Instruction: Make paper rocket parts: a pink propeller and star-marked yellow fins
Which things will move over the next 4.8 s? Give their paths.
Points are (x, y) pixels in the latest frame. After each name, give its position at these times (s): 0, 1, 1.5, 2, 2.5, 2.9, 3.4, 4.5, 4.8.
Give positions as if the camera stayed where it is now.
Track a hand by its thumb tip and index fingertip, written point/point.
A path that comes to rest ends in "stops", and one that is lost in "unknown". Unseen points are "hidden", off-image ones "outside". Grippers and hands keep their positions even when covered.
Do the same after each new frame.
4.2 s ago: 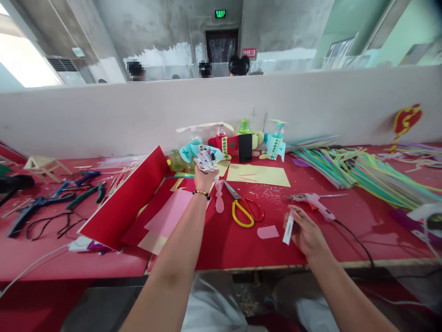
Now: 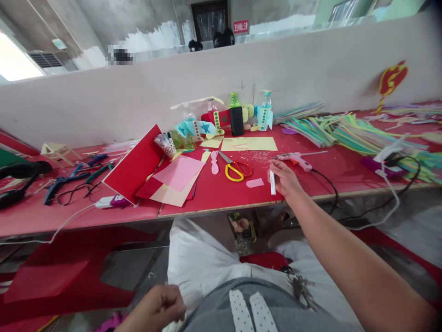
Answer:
white marker pen: (272, 182) (247, 160) (250, 149) (253, 143) (251, 145) (250, 146) (250, 144) (266, 174) (266, 173)
clear marker cap: hidden (237, 158) (224, 148) (241, 157) (239, 156) (240, 157) (241, 156) (262, 189) (260, 187)
left hand: (191, 295)/(183, 311) (238, 160)/(239, 160) (226, 147)/(226, 154) (240, 155)/(242, 163) (240, 155)/(240, 162) (240, 157)/(241, 162) (241, 155)/(241, 162) (253, 186)/(252, 181) (255, 188)/(253, 179)
right hand: (270, 166)/(271, 162) (240, 161)/(243, 164) (247, 152)/(253, 158) (254, 138)/(249, 144) (251, 141)/(248, 145) (250, 142)/(247, 146) (247, 144)/(246, 150) (264, 185)/(262, 179) (262, 185)/(261, 178)

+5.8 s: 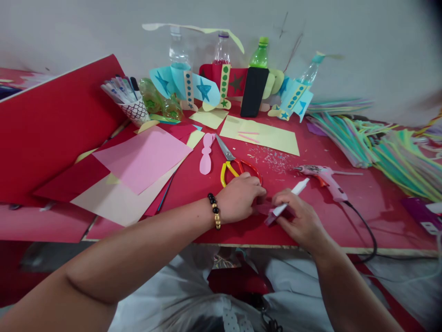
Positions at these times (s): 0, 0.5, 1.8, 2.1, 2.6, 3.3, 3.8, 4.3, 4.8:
white marker pen: (289, 200) (295, 200) (299, 192) (293, 186) (291, 180) (287, 182) stops
clear marker cap: (270, 219) (280, 221) (286, 208) (282, 205) (286, 198) (281, 199) stops
folded pink paper strip with rounded ends: (263, 208) (274, 197) (275, 194) (277, 198) (275, 192) (274, 192) stops
left hand: (260, 208)/(258, 204) (273, 198)/(269, 198) (269, 217)/(269, 221) (267, 219)/(272, 219) (266, 220)/(279, 217) (263, 217)/(276, 216) (262, 217)/(275, 216) stops
right hand: (279, 213)/(275, 208) (278, 209)/(282, 202) (287, 202)/(291, 193) (280, 193)/(283, 186) (278, 188)/(281, 180) (276, 192)/(278, 182) stops

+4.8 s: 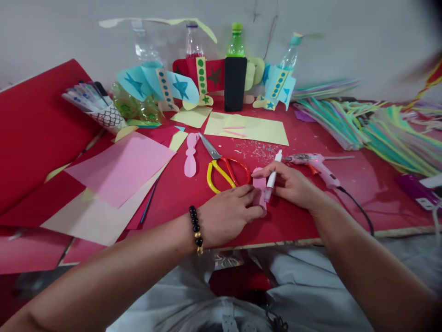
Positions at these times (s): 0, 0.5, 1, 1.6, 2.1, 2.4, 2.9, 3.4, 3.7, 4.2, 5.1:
white marker pen: (273, 175) (275, 175) (276, 176) (276, 177) (276, 177) (289, 169) (288, 174) (285, 187) (287, 184) (287, 188) (284, 187)
clear marker cap: (267, 196) (272, 196) (272, 196) (272, 197) (272, 197) (283, 188) (288, 182) (289, 198) (293, 202) (303, 204) (296, 203)
folded pink paper strip with rounded ends: (260, 189) (260, 189) (264, 195) (263, 193) (264, 190) (267, 186) (268, 186) (257, 193) (255, 204) (259, 204) (267, 205)
left hand: (252, 216)/(263, 213) (263, 232)/(270, 213) (264, 240)/(264, 218) (265, 242)/(259, 222) (269, 233)/(266, 205) (271, 231)/(266, 200) (270, 230)/(267, 199) (251, 193)/(261, 179) (256, 191)/(252, 193) (256, 191)/(254, 190) (264, 185)/(256, 187)
right hand: (265, 188)/(264, 179) (265, 187)/(264, 178) (266, 188)/(266, 180) (266, 189)/(265, 181) (265, 190)/(263, 180) (275, 181)/(279, 170) (278, 176)/(282, 173) (273, 189)/(277, 187) (270, 193)/(276, 188) (263, 185)/(262, 191) (261, 190)/(267, 192)

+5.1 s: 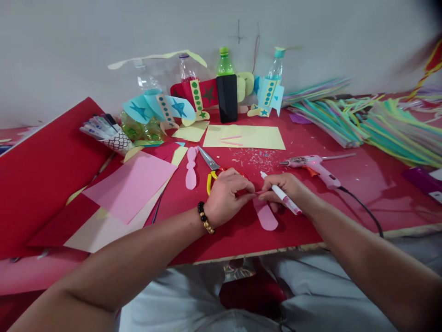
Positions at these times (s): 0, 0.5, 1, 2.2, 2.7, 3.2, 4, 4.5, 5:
white marker pen: (280, 193) (286, 189) (285, 184) (287, 186) (287, 190) (287, 190) (281, 179) (276, 187) (274, 189)
clear marker cap: (293, 207) (307, 199) (305, 189) (310, 189) (311, 195) (310, 193) (288, 184) (280, 199) (276, 203)
folded pink paper strip with rounded ends: (264, 212) (260, 209) (263, 209) (267, 213) (264, 221) (260, 217) (257, 197) stops
left hand: (260, 193)/(253, 195) (254, 190)/(252, 190) (257, 192)/(265, 190) (257, 192)/(259, 185) (261, 198)/(262, 190) (260, 196)/(262, 189) (254, 195)/(257, 202) (254, 207)/(251, 213) (258, 211)/(254, 214)
right hand: (257, 198)/(265, 198) (261, 195)/(265, 196) (262, 191)/(268, 192) (266, 195)/(266, 194) (268, 204)/(268, 202) (264, 199)/(265, 201) (265, 185)/(268, 184) (260, 191)/(266, 191) (260, 191)/(273, 193)

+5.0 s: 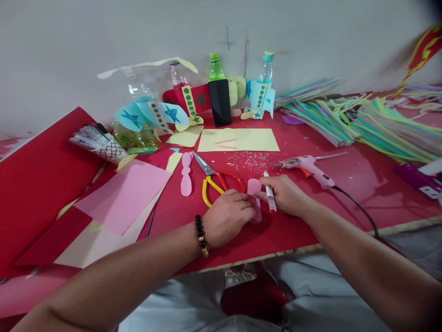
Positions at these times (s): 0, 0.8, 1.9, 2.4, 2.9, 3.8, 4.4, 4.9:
clear marker cap: (272, 206) (267, 205) (264, 207) (265, 206) (266, 201) (280, 210) (274, 215) (272, 215)
left hand: (254, 215)/(251, 218) (253, 216)/(253, 218) (253, 215)/(253, 217) (252, 213)/(254, 216) (252, 213)/(254, 219) (248, 199)/(249, 196) (248, 197)/(246, 198) (248, 199)/(245, 200)
right hand: (256, 195)/(269, 196) (256, 191)/(268, 192) (255, 191)/(265, 194) (256, 192)/(266, 194) (262, 193)/(268, 193) (255, 198)/(260, 201) stops

